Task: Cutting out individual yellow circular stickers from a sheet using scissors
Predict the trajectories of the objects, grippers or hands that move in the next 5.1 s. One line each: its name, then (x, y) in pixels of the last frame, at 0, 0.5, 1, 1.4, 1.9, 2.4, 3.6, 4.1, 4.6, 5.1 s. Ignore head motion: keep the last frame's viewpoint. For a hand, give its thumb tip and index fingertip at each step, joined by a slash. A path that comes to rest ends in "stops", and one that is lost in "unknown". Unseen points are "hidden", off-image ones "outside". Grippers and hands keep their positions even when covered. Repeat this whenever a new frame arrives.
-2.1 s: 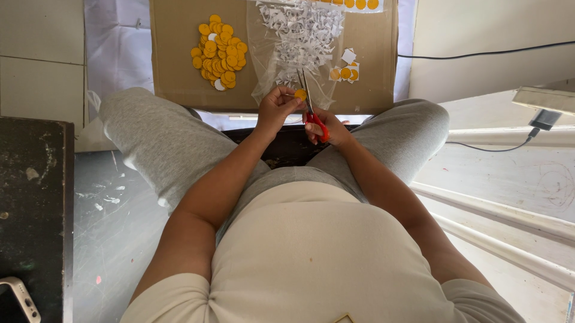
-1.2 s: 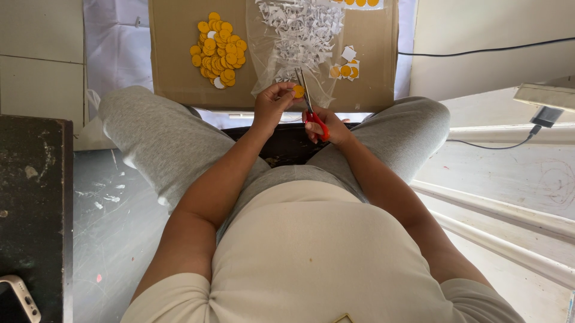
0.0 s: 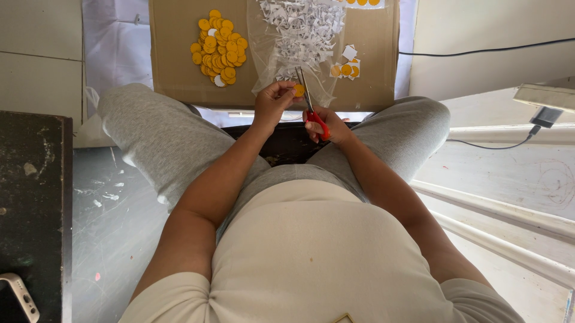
red-handled scissors: (311, 110) (312, 110) (311, 110) (311, 111) (311, 111) (311, 111) (315, 106) (323, 101) (373, 68) (347, 69)
round yellow sticker: (298, 91) (300, 91) (297, 89) (298, 90) (297, 90) (297, 91) (269, 74) hidden hidden hidden
left hand: (296, 90)/(296, 82) (299, 93)/(297, 87) (294, 89)/(294, 82) (294, 89)/(295, 81) (292, 88)/(294, 80) (293, 88)/(295, 81) (265, 77)/(265, 69) (181, 54)/(190, 54) (273, 84)/(274, 78) (287, 127)/(297, 110)
right hand: (303, 125)/(303, 122) (304, 123)/(303, 120) (303, 124)/(303, 121) (304, 124)/(303, 122) (303, 127)/(303, 123) (303, 127)/(303, 123) (306, 119)/(305, 117) (312, 113)/(316, 114) (359, 86)/(378, 68) (351, 85)/(351, 62)

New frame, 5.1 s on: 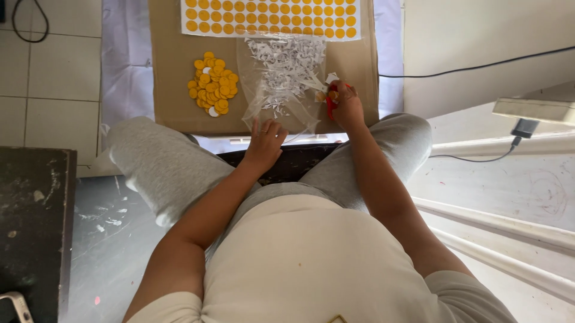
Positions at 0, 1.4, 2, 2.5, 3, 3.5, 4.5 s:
red-handled scissors: (329, 93) (335, 89) (339, 87) (347, 87) stops
left hand: (277, 149)/(285, 133) (284, 133)/(284, 135) (284, 133)/(284, 134) (284, 133)/(284, 134) (285, 133)/(284, 134) (285, 133)/(285, 134) (268, 120)/(267, 118)
right hand: (334, 108)/(331, 87) (338, 106)/(343, 89) (340, 105)/(348, 88) (345, 104)/(356, 89) (343, 105)/(359, 92) (340, 102)/(352, 90) (343, 103)/(357, 87)

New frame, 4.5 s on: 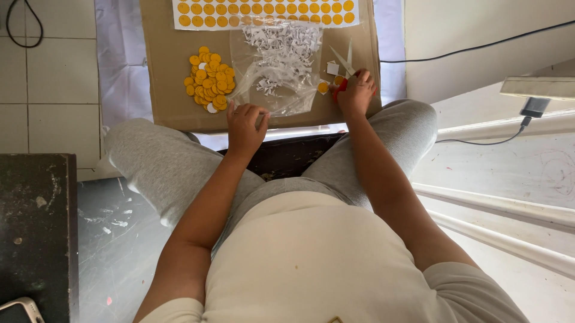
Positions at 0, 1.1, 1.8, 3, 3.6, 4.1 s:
red-handled scissors: (348, 74) (326, 74) stops
left hand: (267, 115)/(266, 114) (279, 127)/(278, 126) stops
right hand: (343, 93)/(357, 76) (328, 89)/(333, 76) (332, 92)/(338, 74) (331, 90)/(337, 74) (332, 93)/(338, 76) (334, 96)/(338, 75)

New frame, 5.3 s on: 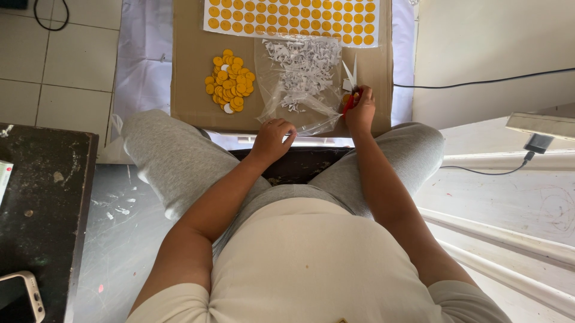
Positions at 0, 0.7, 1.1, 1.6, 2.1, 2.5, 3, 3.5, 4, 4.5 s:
red-handled scissors: (353, 88) (362, 90) (368, 90) (374, 90) (377, 93) (373, 94) (377, 97) (378, 98) stops
right hand: (351, 104)/(361, 89) (353, 102)/(364, 93) (360, 101)/(368, 93) (361, 102)/(370, 94) (363, 103)/(372, 97) (368, 109)/(373, 99) (370, 109)/(372, 100) (377, 113)/(377, 103) (373, 113)/(372, 104) (366, 110)/(371, 101)

